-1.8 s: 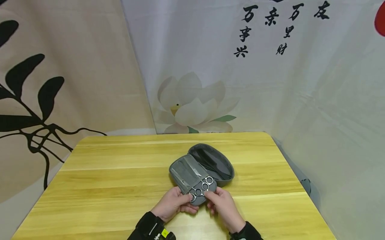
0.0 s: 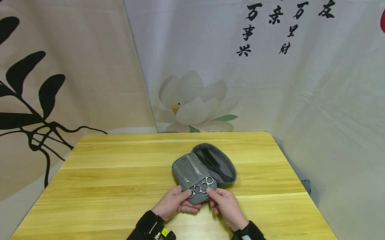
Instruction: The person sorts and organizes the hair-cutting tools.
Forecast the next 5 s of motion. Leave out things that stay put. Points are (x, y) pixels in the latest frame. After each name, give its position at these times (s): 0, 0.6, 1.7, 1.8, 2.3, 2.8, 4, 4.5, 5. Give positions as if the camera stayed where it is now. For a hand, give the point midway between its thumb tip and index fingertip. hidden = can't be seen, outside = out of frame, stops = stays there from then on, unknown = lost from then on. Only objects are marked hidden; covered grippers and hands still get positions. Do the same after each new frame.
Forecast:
gray zippered tool case: (204, 172) (204, 172) (198, 169) (198, 169) (195, 169) (193, 168) (196, 174) stops
silver hair scissors: (188, 183) (187, 184) (179, 173) (178, 173) (174, 169) (172, 164) hidden hidden hidden
silver hair scissors: (200, 175) (200, 175) (191, 170) (190, 170) (187, 168) (186, 167) hidden hidden hidden
left hand: (193, 191) (191, 188) (176, 177) (176, 177) (172, 174) (169, 169) (189, 174) (202, 193) (179, 175)
right hand: (206, 194) (205, 194) (224, 180) (223, 180) (219, 183) (216, 185) (209, 190) stops

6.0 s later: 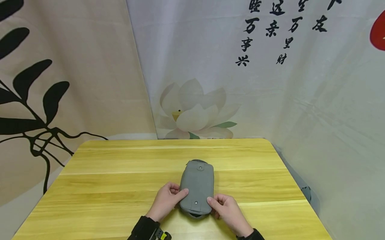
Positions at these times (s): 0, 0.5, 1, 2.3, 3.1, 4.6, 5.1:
gray zippered tool case: (197, 188) (196, 190) (195, 190) (194, 193) (194, 197) (194, 198) (192, 200)
right hand: (206, 202) (206, 203) (206, 204) (203, 167) (180, 172) (180, 166) (182, 166)

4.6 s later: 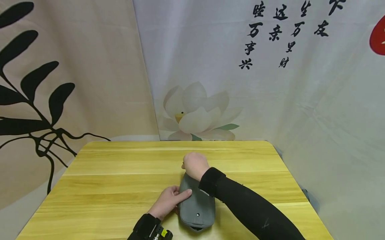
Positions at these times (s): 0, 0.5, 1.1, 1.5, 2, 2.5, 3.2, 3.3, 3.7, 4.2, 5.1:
right hand: (183, 167) (185, 167) (191, 168) (192, 169) (192, 170) (196, 168) (204, 169) (205, 169) (211, 172) (210, 175) (207, 173)

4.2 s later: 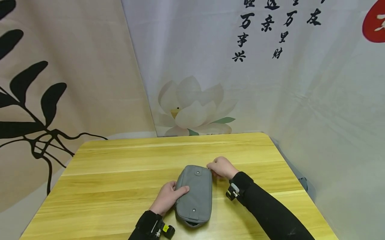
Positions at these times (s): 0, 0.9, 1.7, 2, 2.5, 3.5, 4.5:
right hand: (207, 169) (204, 168) (208, 170) (210, 172) (211, 175) (212, 180) (212, 182)

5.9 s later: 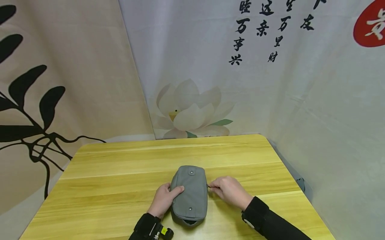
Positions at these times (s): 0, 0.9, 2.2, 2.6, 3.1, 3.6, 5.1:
gray zippered tool case: (189, 195) (189, 195) (187, 193) (187, 192) (189, 193) (190, 190) (190, 186)
left hand: (180, 186) (179, 186) (179, 185) (178, 184) (178, 185) (177, 193) (185, 194)
right hand: (207, 188) (207, 190) (206, 197) (206, 200) (206, 199) (206, 188) (207, 182)

